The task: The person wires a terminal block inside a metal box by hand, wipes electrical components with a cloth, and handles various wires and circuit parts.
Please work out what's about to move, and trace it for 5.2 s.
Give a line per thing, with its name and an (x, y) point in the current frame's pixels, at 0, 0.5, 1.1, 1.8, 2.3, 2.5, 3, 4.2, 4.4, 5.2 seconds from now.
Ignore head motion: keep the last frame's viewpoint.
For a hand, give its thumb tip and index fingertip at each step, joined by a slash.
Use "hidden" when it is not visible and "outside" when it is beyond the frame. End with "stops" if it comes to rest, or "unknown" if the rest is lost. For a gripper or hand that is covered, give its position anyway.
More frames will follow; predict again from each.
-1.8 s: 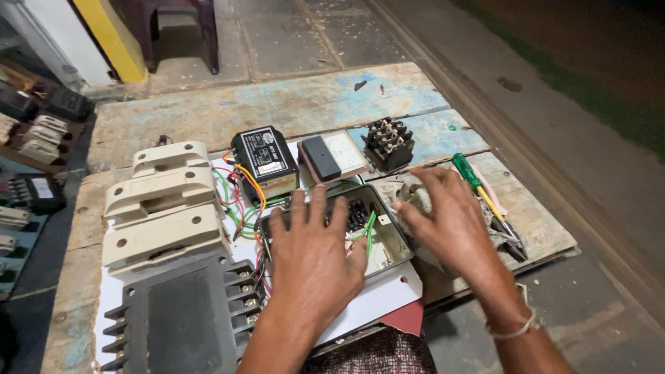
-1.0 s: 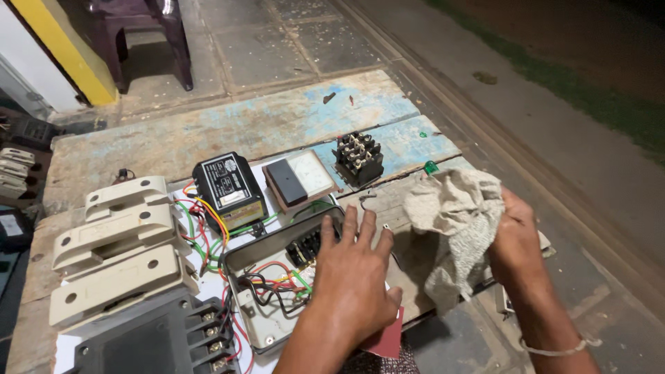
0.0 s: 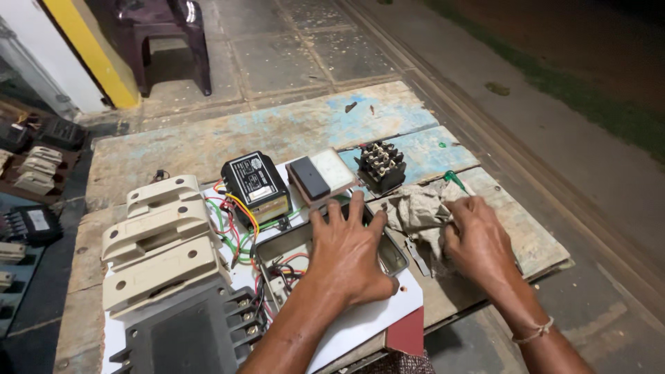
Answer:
grey wiping cloth: (421, 216) (444, 231) (478, 228) (478, 228) (478, 228) (478, 228) (466, 225) (419, 214) (454, 223) (454, 223)
white panel board with metal box and fuses: (247, 265) (240, 276) (226, 275) (230, 272) stops
red sandpaper piece: (406, 332) (406, 332) (439, 322) (413, 284) (398, 265) (404, 276) stops
black contactor block with metal contacts: (381, 166) (381, 166) (381, 166) (381, 166) (381, 166) (381, 166) (381, 166) (381, 166) (401, 163) (399, 182)
left hand: (388, 289)/(379, 215) (392, 292)/(384, 218) (386, 301)/(378, 226) (381, 306)/(380, 230) (373, 306)/(378, 235) (383, 307)/(378, 233) (382, 312)/(355, 244) (346, 297)/(330, 280) (351, 294)/(331, 294) (346, 294)/(328, 289)
right hand: (452, 225)/(451, 202) (464, 254)/(461, 218) (423, 338)/(438, 311) (414, 266)/(417, 247) (390, 263)/(392, 252) (414, 245)/(418, 228) (482, 213)/(472, 197) (415, 210)/(421, 192) (390, 180)/(424, 136) (392, 200)/(415, 161)

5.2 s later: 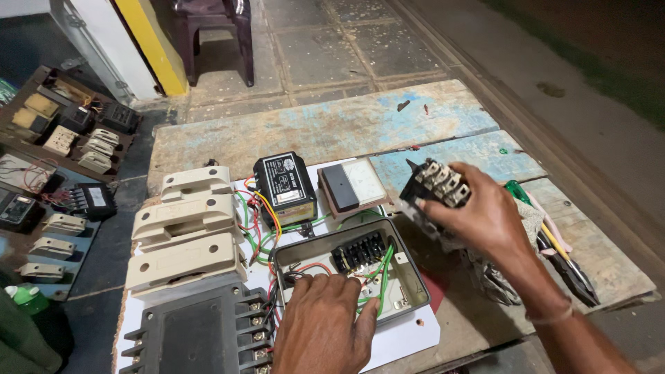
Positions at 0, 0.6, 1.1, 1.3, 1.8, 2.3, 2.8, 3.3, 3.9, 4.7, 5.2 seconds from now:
black contactor block with metal contacts: (436, 190) (448, 251) (451, 259) (452, 257) (452, 257) (452, 257) (452, 257) (476, 251) (473, 249) (491, 275) (496, 291)
black terminal strip: (359, 252) (359, 252) (359, 252) (359, 252) (355, 261) (384, 215) (474, 196) (466, 198) (494, 202) (483, 205) (541, 222)
left hand: (372, 305)/(353, 297) (343, 302)/(339, 281) (336, 315)/(336, 301) (334, 317)/(336, 297) (324, 319)/(323, 293) (331, 317)/(325, 281) (409, 307)/(396, 258) (471, 298)/(440, 220) (463, 281)/(444, 230) (506, 301)/(450, 246) (520, 321)/(457, 263)
right hand: (428, 209)/(455, 168) (435, 267)/(476, 223) (432, 287)/(482, 233) (436, 272)/(464, 219) (373, 267)/(363, 245) (391, 230)/(396, 214) (485, 211)/(492, 198) (476, 208)/(481, 200) (500, 214)/(510, 201) (493, 214)/(499, 201) (550, 228)/(559, 209)

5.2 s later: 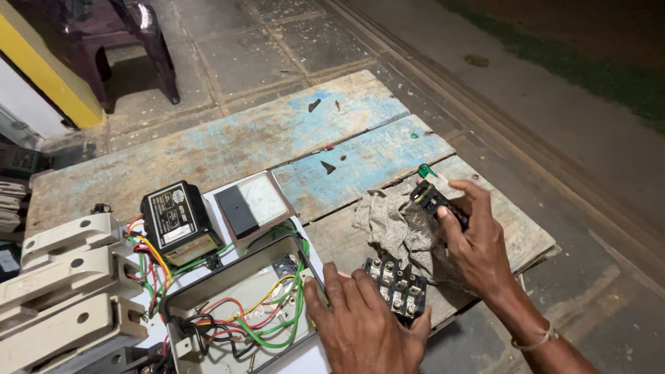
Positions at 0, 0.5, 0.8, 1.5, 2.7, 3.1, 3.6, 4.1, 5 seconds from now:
grey wiping cloth: (395, 223) (395, 223) (395, 223) (395, 223) (245, 297) (270, 355) (335, 318) outside (270, 342)
black contactor block with metal contacts: (395, 291) (400, 297) (400, 289) (403, 288) (393, 289) (393, 289) (402, 295) outside outside
black terminal strip: (439, 205) (411, 247) (411, 244) (402, 204) (396, 235) (393, 247) stops
left hand: (425, 315)/(356, 269) (430, 319)/(362, 279) (430, 323)/(357, 266) (436, 322)/(362, 265) (262, 350)/(256, 294) outside/(274, 345) outside/(368, 366) outside (241, 371)/(232, 364)
right hand: (445, 210)/(452, 189) (414, 259)/(418, 239) (413, 257)/(411, 241) (406, 216)/(406, 203) (402, 246)/(409, 232) (422, 272)/(419, 231) (409, 318)/(400, 249) (393, 340)/(398, 258) (325, 338)/(330, 320)

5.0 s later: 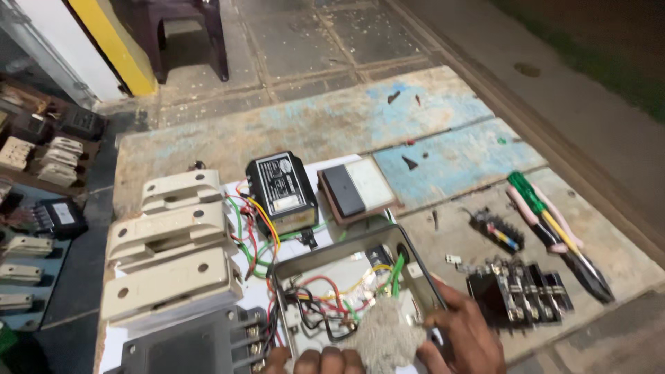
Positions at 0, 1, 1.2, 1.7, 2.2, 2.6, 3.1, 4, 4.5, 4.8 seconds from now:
grey wiping cloth: (384, 335) (425, 373) outside outside outside outside outside outside stops
white panel board with metal box and fuses: (258, 283) (276, 277) (274, 297) (264, 279) (259, 300) stops
black contactor block with metal contacts: (517, 294) (517, 294) (517, 294) (517, 294) (517, 294) (517, 294) outside outside outside outside
left hand: (344, 358)/(341, 350) outside outside outside outside outside outside outside outside outside
right hand: (422, 341)/(433, 324) (441, 345)/(446, 314) (426, 355)/(446, 328) (419, 345)/(437, 316) outside outside/(499, 363) (501, 373)/(535, 319) outside outside/(471, 371) outside

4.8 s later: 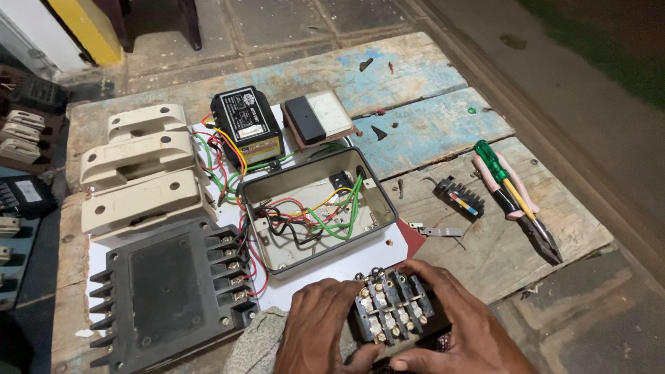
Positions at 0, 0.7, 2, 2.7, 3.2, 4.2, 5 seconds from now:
black contactor block with metal contacts: (396, 308) (384, 308) (366, 292) stops
small metal contact piece: hidden hidden hidden hidden hidden (400, 256) (394, 302)
left hand: (373, 349)/(357, 280) (372, 346)/(360, 281) (349, 322)/(347, 265) (341, 317)/(334, 266) (405, 323)/(334, 273) (372, 327)/(343, 253) (372, 332)/(346, 258)
right hand: (396, 359)/(409, 260) (410, 216)/(400, 197) (332, 193)/(331, 185) (333, 206)/(322, 187) (324, 187)/(316, 181) (415, 257)/(395, 254) (410, 295)/(398, 256)

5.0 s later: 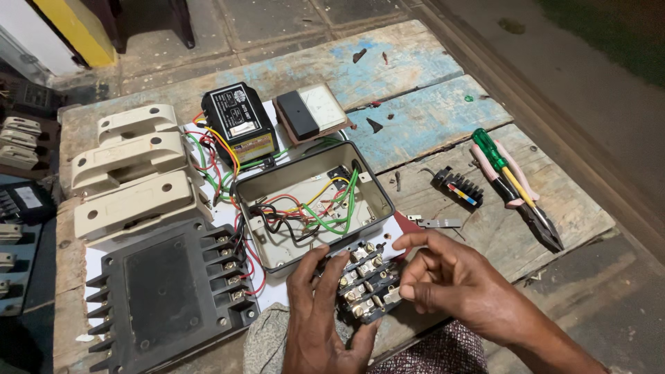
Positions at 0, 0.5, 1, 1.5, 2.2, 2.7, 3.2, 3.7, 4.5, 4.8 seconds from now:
black contactor block with metal contacts: (366, 285) (366, 284) (365, 284) (365, 284) (375, 282) (372, 283) (373, 283) (376, 285) (389, 288) (388, 285)
small metal contact piece: (393, 296) (386, 297) (386, 295) (385, 297) (391, 298) (387, 302) (389, 302) (390, 303) (404, 306) (404, 304)
left hand: (372, 326)/(343, 254) (368, 325)/(349, 261) (367, 322)/(350, 260) (366, 322)/(350, 263) (379, 317)/(355, 262) (361, 284)/(356, 263) (360, 286)/(357, 264) (360, 289)/(357, 265) (389, 315)/(365, 269) (390, 319)/(364, 268)
right hand: (408, 288)/(396, 250) (399, 292)/(391, 222) (397, 287)/(388, 225) (398, 289)/(392, 254) (339, 182)/(335, 169) (329, 198)/(327, 190) (348, 198)/(345, 188) (329, 211)/(325, 208) (315, 193)/(309, 187) (365, 166)/(355, 159)

